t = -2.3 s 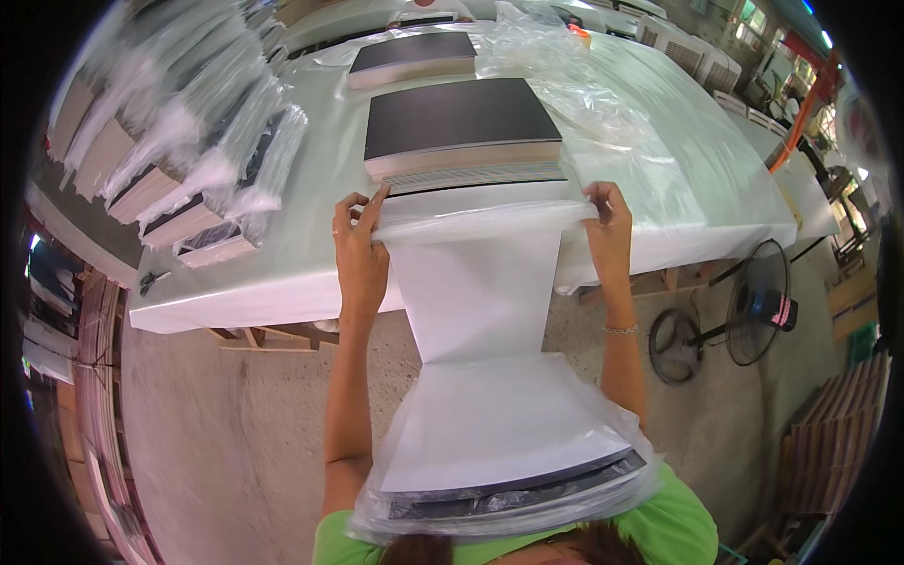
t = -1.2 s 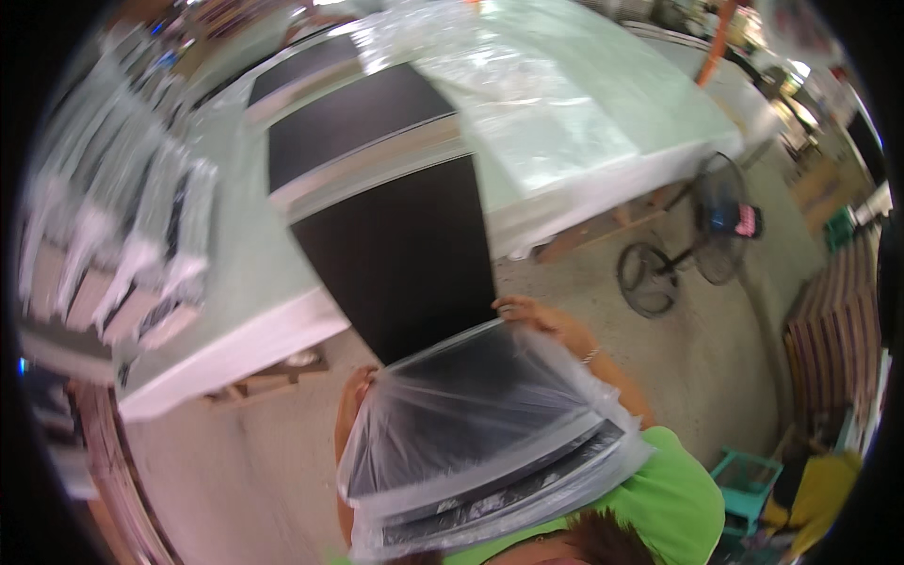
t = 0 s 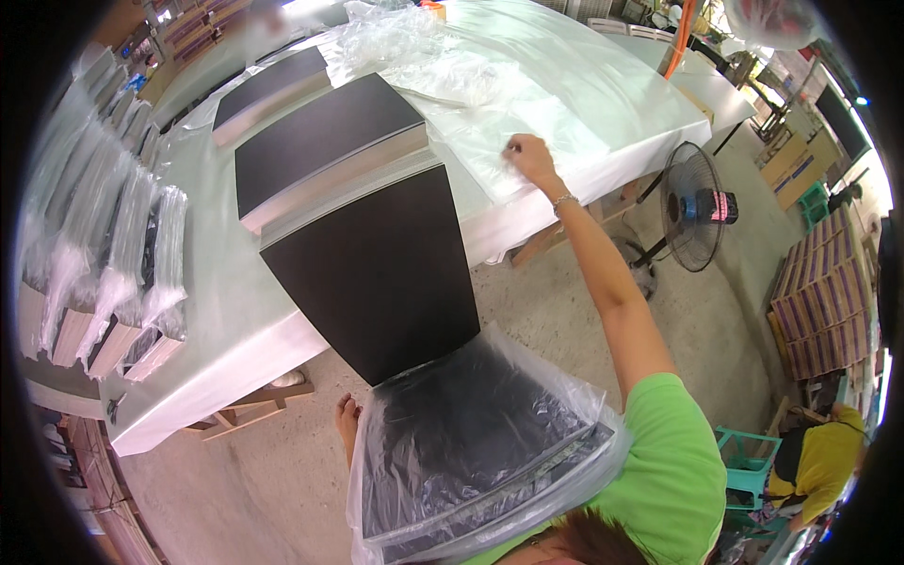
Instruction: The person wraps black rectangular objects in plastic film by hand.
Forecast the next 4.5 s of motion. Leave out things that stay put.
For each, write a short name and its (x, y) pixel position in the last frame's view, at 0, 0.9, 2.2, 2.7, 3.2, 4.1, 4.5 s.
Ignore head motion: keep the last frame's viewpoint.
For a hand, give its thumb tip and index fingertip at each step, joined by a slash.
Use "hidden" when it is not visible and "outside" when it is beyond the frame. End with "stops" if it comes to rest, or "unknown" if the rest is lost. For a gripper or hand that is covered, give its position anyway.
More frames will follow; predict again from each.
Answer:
clear plastic bag: (516, 141) (481, 165) (417, 300) (381, 355) (409, 311) (382, 369) (403, 331)
left hand: (351, 399)/(350, 393) (371, 282)/(307, 237) (348, 332)/(360, 336) (357, 331)/(372, 332) (275, 337)/(289, 329) (376, 333)/(379, 334) (324, 299)/(303, 285)
right hand: (504, 151)/(511, 150) (470, 159)/(462, 154) (480, 186)/(484, 169) (386, 331)/(386, 313) (672, 233)/(664, 228) (410, 321)/(402, 320) (453, 258)/(453, 258)

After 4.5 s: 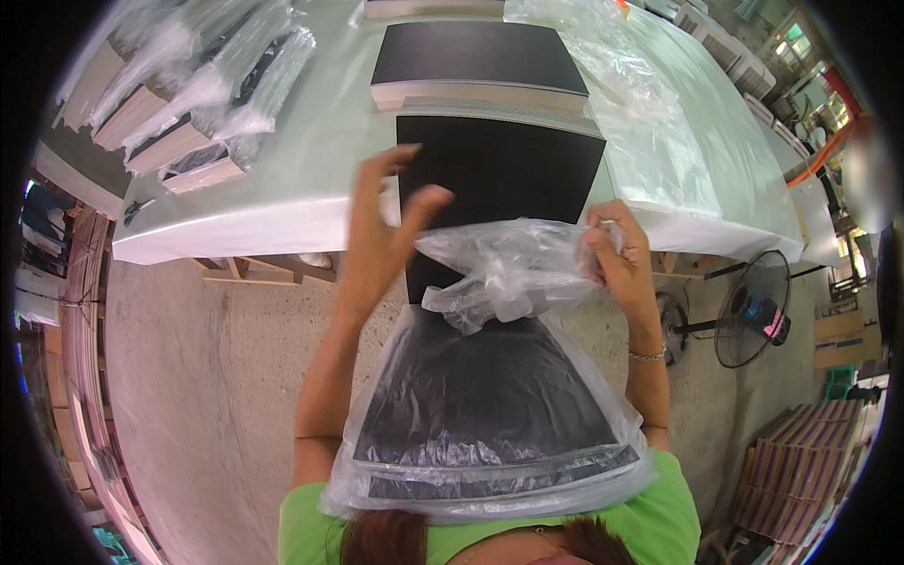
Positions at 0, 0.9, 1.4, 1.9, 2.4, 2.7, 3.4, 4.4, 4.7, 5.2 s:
black and white rectangular board: (490, 195) (490, 195) (490, 195) (490, 195) (493, 225) (496, 237) (468, 385) (487, 386) stops
clear plastic bag: (506, 266) (468, 264) (517, 267) (507, 201) (500, 170) (488, 181) (468, 392) (491, 394) stops
clear plastic bag: hidden hidden hidden (521, 311) (525, 278) (521, 290) (577, 354) (560, 266) (562, 259) (524, 272)
left hand: (449, 193)/(431, 169) (343, 209)/(373, 181) (406, 306)/(434, 304) (402, 198)/(397, 183) (366, 184)/(387, 124) (354, 187)/(362, 143) (395, 308)/(401, 309) (486, 189)/(488, 201) (538, 189)/(517, 164) (546, 233)/(536, 235)
right hand: (591, 226)/(589, 226) (597, 281)/(561, 279) (649, 221)/(619, 194) (616, 212)/(625, 186) (624, 184)/(616, 142) (627, 191)/(619, 156) (554, 315)/(549, 316) (609, 216)/(619, 150) (604, 202)/(611, 152) (586, 212)/(597, 160)

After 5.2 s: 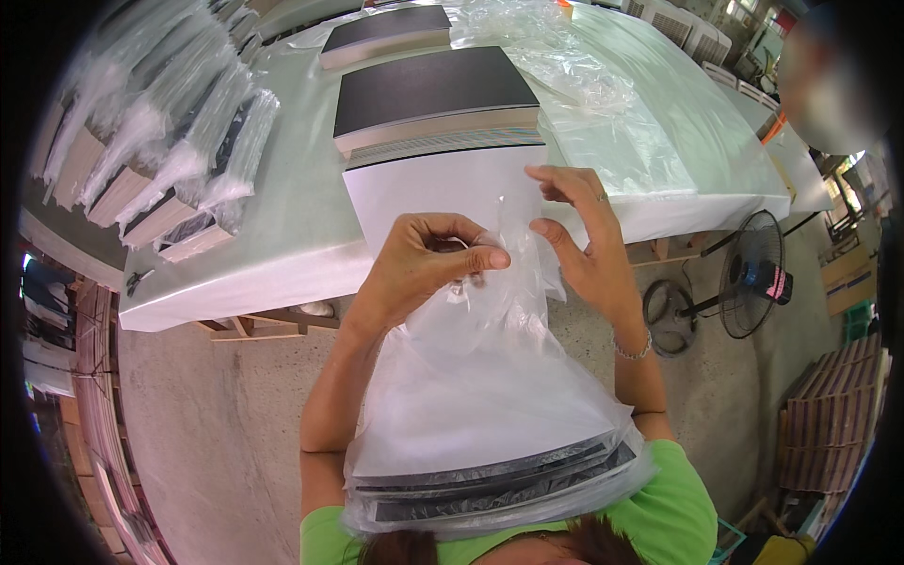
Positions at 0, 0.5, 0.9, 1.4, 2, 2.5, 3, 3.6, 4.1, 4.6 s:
black and white rectangular board: (452, 205) (452, 205) (452, 205) (452, 205) (452, 205) (452, 205) (505, 234) (481, 297) (477, 399) (484, 410)
clear plastic bag: (487, 290) (498, 305) (493, 259) (681, 226) (683, 268) (676, 198) (669, 184) (504, 287) (484, 406) (488, 417)
left hand: (498, 250)/(494, 253) (511, 271)/(501, 265) (398, 197)/(385, 198) (424, 257)/(438, 256) (342, 287)/(382, 258) (330, 225)/(321, 208) (329, 238)/(349, 176) (345, 304)/(360, 275) (400, 337)/(401, 331) (396, 340)/(396, 335)
right hand: (535, 222)/(536, 171) (524, 267)/(520, 247) (569, 219)/(564, 213) (639, 192)/(596, 181) (642, 257)/(599, 291) (560, 198)/(565, 191) (570, 175)/(558, 137) (575, 254)/(557, 240) (530, 318)/(528, 311) (601, 160)/(606, 158)

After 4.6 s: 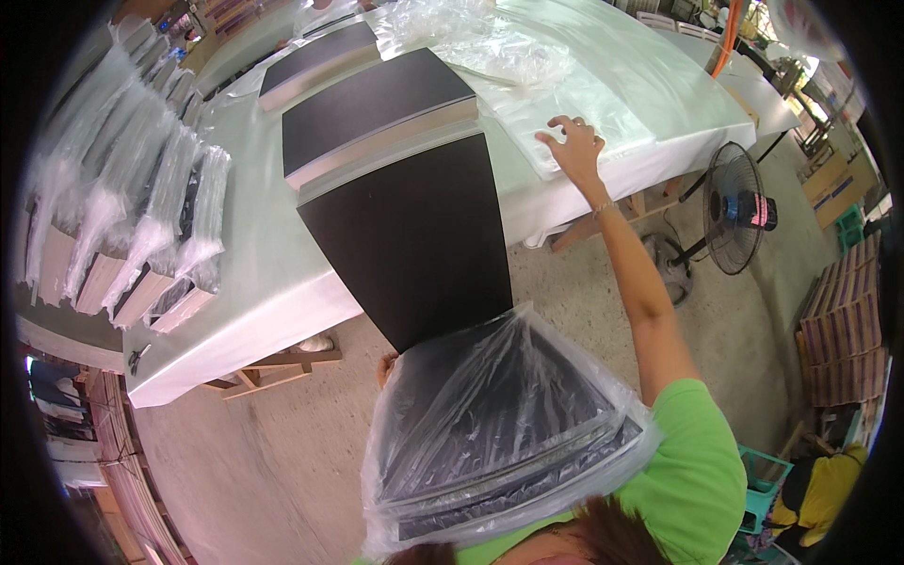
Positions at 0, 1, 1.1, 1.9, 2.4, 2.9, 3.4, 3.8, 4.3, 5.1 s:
clear plastic bag: (572, 116) (566, 115) (542, 101) (477, 263) (485, 252) (463, 284) (403, 319) (410, 327) (431, 290) (444, 303)
left hand: (397, 356)/(396, 352) (352, 376)/(351, 373) (331, 356)/(332, 355) (384, 289)/(399, 288) (394, 318)/(410, 304) (414, 298)/(423, 305) (441, 309)/(447, 307) (433, 302)/(442, 295) (354, 294)/(343, 286) (340, 312)/(377, 301)
right hand: (552, 133)/(557, 130) (554, 103)/(560, 92) (568, 86)/(566, 77) (566, 106)/(559, 127) (584, 127)/(571, 137) (544, 188)/(536, 171) (475, 304)/(433, 293) (456, 295)/(438, 293) (504, 191)/(502, 190) (530, 199)/(495, 186)

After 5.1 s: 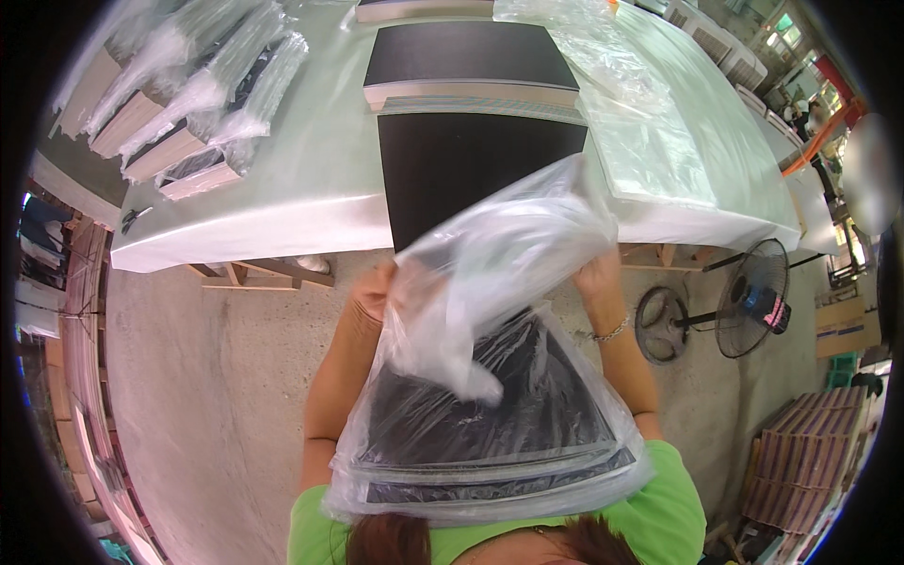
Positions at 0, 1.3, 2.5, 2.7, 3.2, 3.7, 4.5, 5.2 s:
black and white rectangular board: (469, 184) (469, 184) (475, 275) (480, 361) (483, 379) stops
clear plastic bag: (494, 268) (482, 226) (475, 257) (480, 366) (487, 386) stops
clear plastic bag: hidden hidden hidden hidden (651, 143) (652, 158) (617, 192) (527, 213)
left hand: (381, 238)/(423, 241) (345, 239)/(372, 223) (327, 264)/(365, 230) (381, 327)/(394, 314) (383, 302)/(383, 298) (377, 288)/(373, 282) (539, 234)/(510, 128) (406, 227)/(453, 229)
right hand: (603, 206)/(577, 180) (635, 216)/(581, 193) (618, 242)/(603, 215) (583, 305)/(569, 290) (566, 260)/(570, 254) (644, 157)/(652, 158) (605, 177)/(596, 154) (674, 135)/(658, 141)

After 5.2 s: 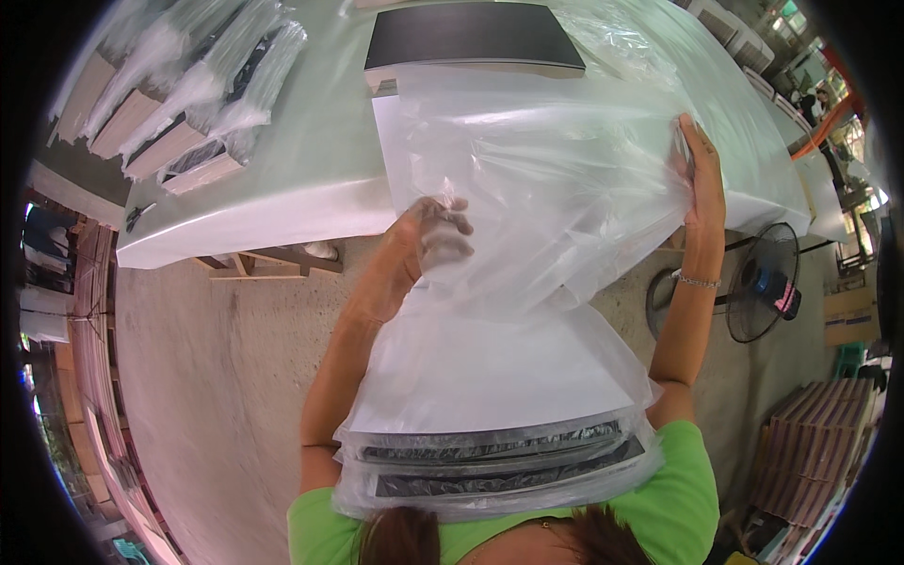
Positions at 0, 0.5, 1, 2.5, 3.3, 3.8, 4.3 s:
black and white rectangular board: (483, 177) (483, 177) (483, 177) (483, 177) (483, 177) (483, 177) (482, 202)
clear plastic bag: (537, 191) (548, 239) (485, 277) (505, 264) (536, 227) (471, 135) (487, 138)
left hand: (410, 207)/(460, 208) (437, 225)/(447, 228) (493, 250)/(495, 254) (423, 231)/(448, 233) (387, 260)/(420, 243) (358, 147)/(358, 130) (344, 170)/(362, 109)
right hand: (686, 112)/(670, 118) (668, 160)/(661, 160) (548, 238)/(539, 201) (653, 189)/(622, 179) (685, 165)/(649, 118) (586, 160)/(587, 134) (614, 151)/(605, 107)

